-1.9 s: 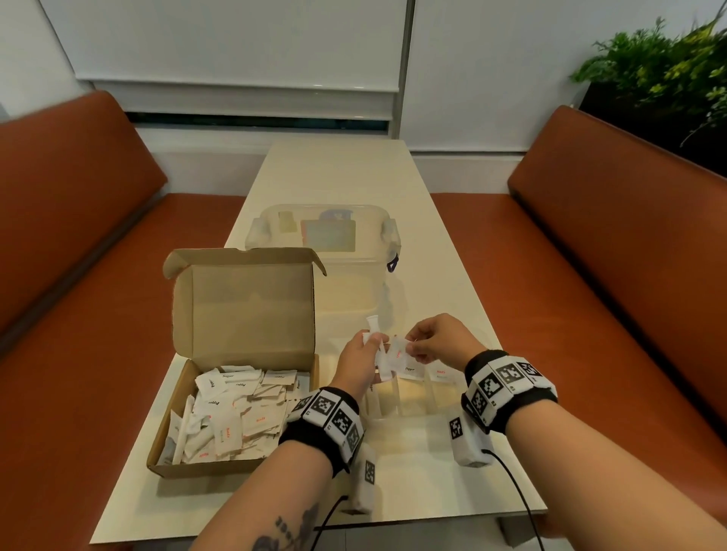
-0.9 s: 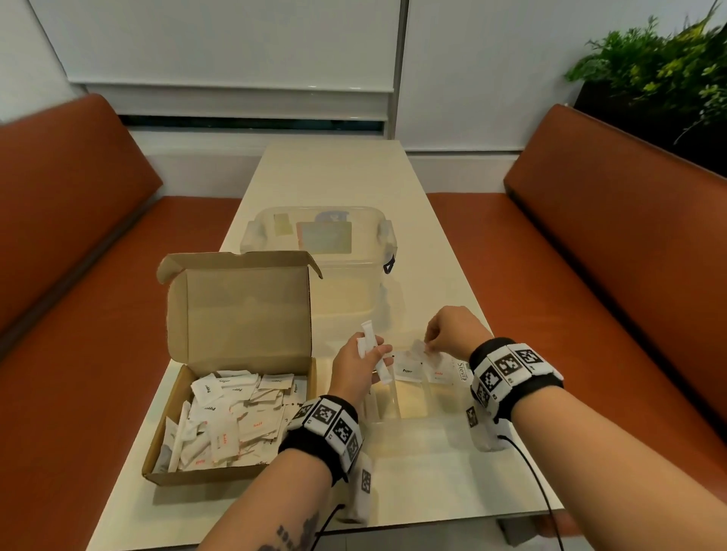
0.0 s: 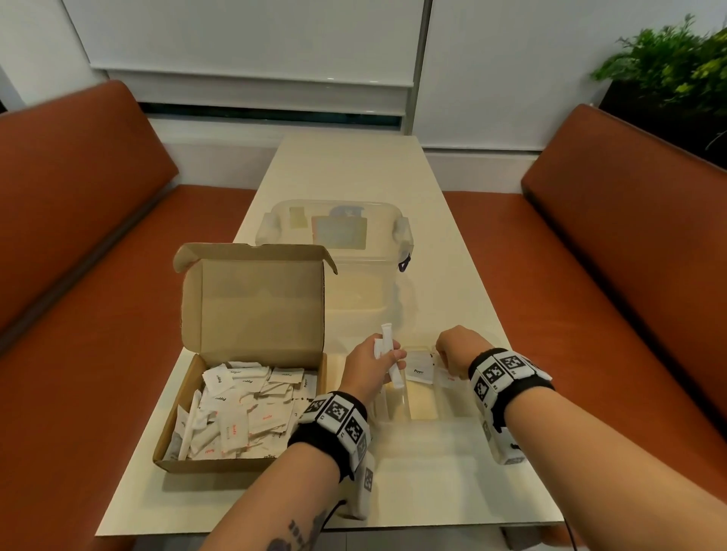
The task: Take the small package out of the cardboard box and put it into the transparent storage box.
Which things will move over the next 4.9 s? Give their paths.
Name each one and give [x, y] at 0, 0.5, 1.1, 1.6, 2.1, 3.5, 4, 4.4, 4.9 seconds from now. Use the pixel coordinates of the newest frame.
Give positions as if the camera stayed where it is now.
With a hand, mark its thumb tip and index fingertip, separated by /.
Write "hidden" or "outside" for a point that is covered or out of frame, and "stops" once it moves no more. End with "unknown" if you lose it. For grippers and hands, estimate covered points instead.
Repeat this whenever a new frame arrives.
long white stick packet: [391, 353] [396, 356] [415, 352] [407, 341] [379, 387] [385, 387] stops
white sachet with red print: hidden hidden hidden hidden hidden [390, 330] [418, 340] [444, 365] [448, 375]
left hand: [400, 349]/[399, 346] [408, 353]/[401, 348] [390, 336]/[404, 339] [411, 338]/[404, 349] [369, 354]/[363, 349] [376, 301]/[402, 295] [403, 331]/[402, 331] [369, 347]/[360, 336] [366, 354]/[364, 346]
right hand: [459, 354]/[453, 362] [417, 330]/[416, 334] [422, 319]/[417, 318] [407, 325]/[412, 325] [396, 361]/[388, 363] [398, 316]/[393, 322] [417, 327]/[414, 327] [454, 362]/[451, 361] [460, 352]/[456, 361]

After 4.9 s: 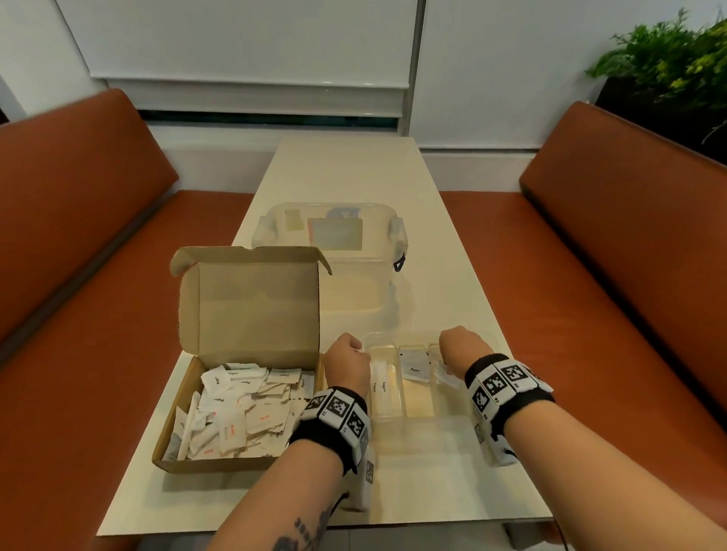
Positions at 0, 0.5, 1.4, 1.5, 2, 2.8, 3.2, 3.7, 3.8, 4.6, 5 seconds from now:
bunch of white packets: hidden hidden hidden hidden hidden hidden hidden hidden [240, 409] [273, 351] [274, 352]
left hand: [362, 353]/[360, 346] [362, 352]/[359, 346] [365, 352]/[359, 348] [366, 346]/[357, 347] [215, 360]/[222, 369] [186, 372]/[182, 380] [174, 378]/[178, 381] [177, 379]/[178, 384] [173, 379]/[176, 384] [210, 321]/[213, 329] [255, 317]/[270, 325]
right hand: [455, 350]/[452, 359] [453, 354]/[445, 358] [440, 344]/[434, 351] [423, 341]/[422, 348] [267, 395]/[274, 383] [230, 432]/[253, 401] [216, 439]/[230, 404] [224, 424]/[223, 401] [233, 418]/[230, 396] [271, 358]/[267, 344] [267, 361]/[261, 345]

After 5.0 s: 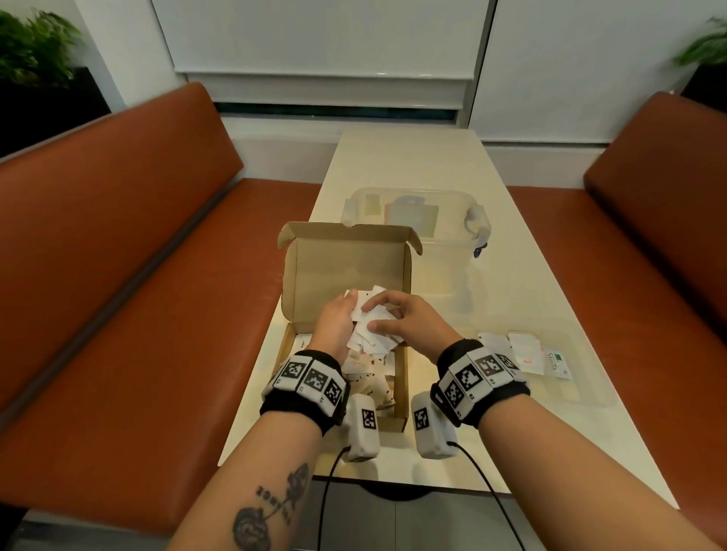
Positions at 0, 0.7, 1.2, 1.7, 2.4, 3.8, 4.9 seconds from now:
bunch of white packets: [371, 322] [406, 316] [482, 330] [504, 326] [499, 325] [486, 317] [464, 319]
white sachet with red print: hidden hidden hidden hidden hidden [506, 324] [525, 358]
left hand: [353, 288]/[362, 298] [404, 296]/[410, 295] [475, 311]/[480, 299] [495, 313]/[494, 304] [491, 299]/[514, 308] [498, 320]/[489, 304] [475, 320]/[469, 306]
right hand: [369, 328]/[364, 313] [400, 319]/[414, 299] [483, 331]/[501, 323] [513, 334]/[512, 321] [498, 310]/[505, 304] [504, 308]/[508, 300] [537, 352]/[527, 357]

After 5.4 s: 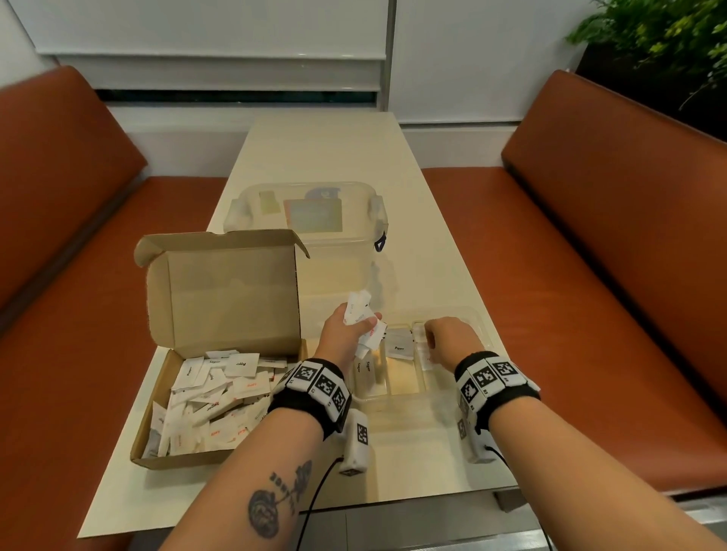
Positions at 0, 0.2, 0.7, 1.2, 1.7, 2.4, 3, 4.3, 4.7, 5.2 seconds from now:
bunch of white packets: [365, 323] [365, 323] [365, 323] [398, 317] [388, 321] [371, 325] [373, 322] [373, 327] [372, 331] [371, 333]
white sachet with red print: hidden hidden hidden hidden [409, 327] [427, 348] [431, 354] [431, 354] hidden hidden
white sachet with red print: hidden hidden hidden hidden hidden hidden hidden [395, 327] [429, 348] [429, 359]
left hand: [374, 322]/[369, 306] [374, 323]/[369, 306] [372, 324]/[368, 306] [411, 322]/[405, 301] [399, 323]/[392, 305] [383, 326]/[377, 310] [393, 324]/[381, 310] [387, 321]/[380, 307] [381, 328]/[376, 319] [380, 329]/[374, 317]
right hand: [440, 347]/[434, 347] [443, 346]/[434, 347] [446, 350]/[437, 349] [421, 320]/[416, 321] [411, 321]/[419, 320] [437, 340]/[431, 340] [384, 320]/[394, 321] [396, 325]/[400, 322] [437, 344]/[439, 340] [441, 338]/[433, 341]

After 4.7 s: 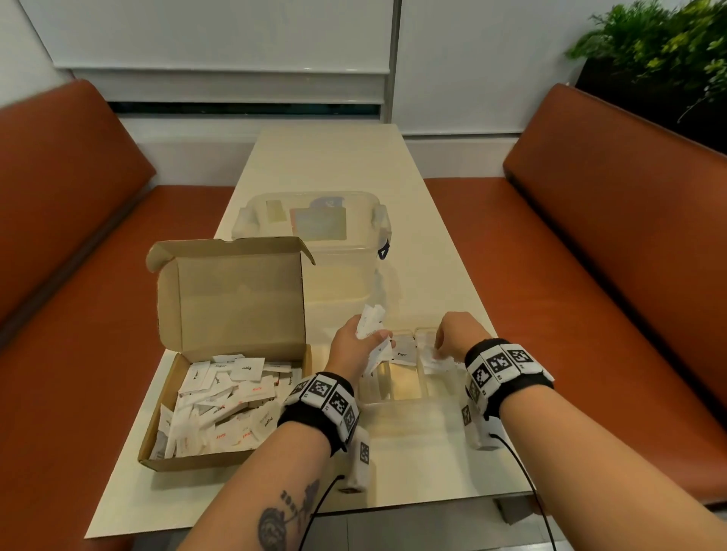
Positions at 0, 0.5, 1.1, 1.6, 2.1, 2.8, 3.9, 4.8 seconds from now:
bunch of white packets: [375, 336] [374, 338] [374, 339] [375, 338] [378, 340] [374, 338] [356, 333] [360, 334]
white sachet with black print: hidden hidden hidden hidden hidden [395, 317] [402, 346] [398, 352]
left hand: [384, 334]/[380, 325] [383, 335]/[377, 323] [386, 336]/[379, 324] [387, 336]/[380, 325] [382, 320]/[388, 323] [383, 339]/[383, 321] [366, 329]/[362, 317] [371, 331]/[365, 319]
right hand: [439, 351]/[441, 346] [443, 344]/[436, 347] [441, 345]/[432, 349] [430, 350]/[425, 354] [382, 335]/[393, 321] [403, 313]/[400, 314] [409, 333]/[405, 333] [404, 334]/[403, 340]

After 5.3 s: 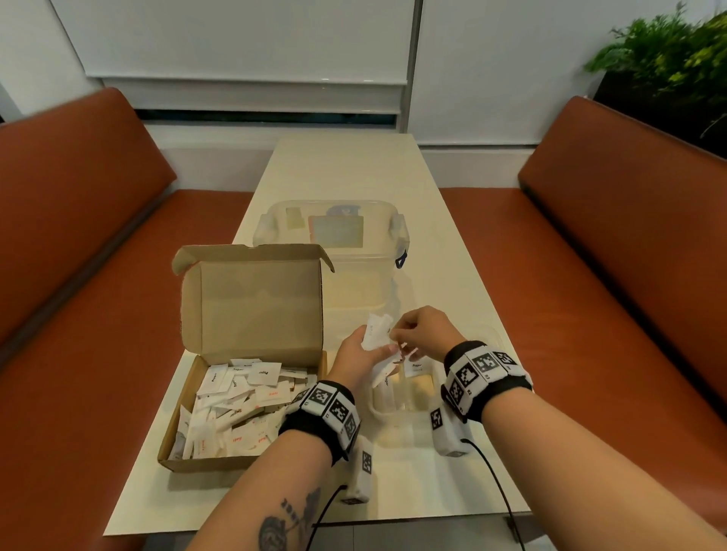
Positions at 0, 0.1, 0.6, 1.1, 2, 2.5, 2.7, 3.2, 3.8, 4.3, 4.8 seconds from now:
white sachet with black print: hidden hidden hidden [412, 344] [412, 325] [412, 357] [413, 363] stops
long white stick packet: hidden hidden hidden hidden hidden hidden hidden hidden [390, 331] [406, 317] [413, 297]
left hand: [396, 348]/[386, 330] [402, 353]/[391, 332] [390, 331]/[390, 330] [388, 333]/[391, 332] [384, 330]/[382, 324] [383, 333]/[381, 329] [382, 331]/[377, 328] [384, 337]/[381, 330] [371, 326]/[379, 318] [371, 330]/[380, 327] [376, 340]/[380, 326]
right hand: [394, 335]/[395, 340] [397, 341]/[396, 341] [397, 355]/[402, 344] [415, 335]/[410, 333] [417, 324]/[417, 324] [418, 349]/[416, 346] [418, 349]/[416, 350] [398, 323]/[402, 328] [405, 312]/[405, 314] [428, 294]/[427, 292] [435, 295]/[436, 294]

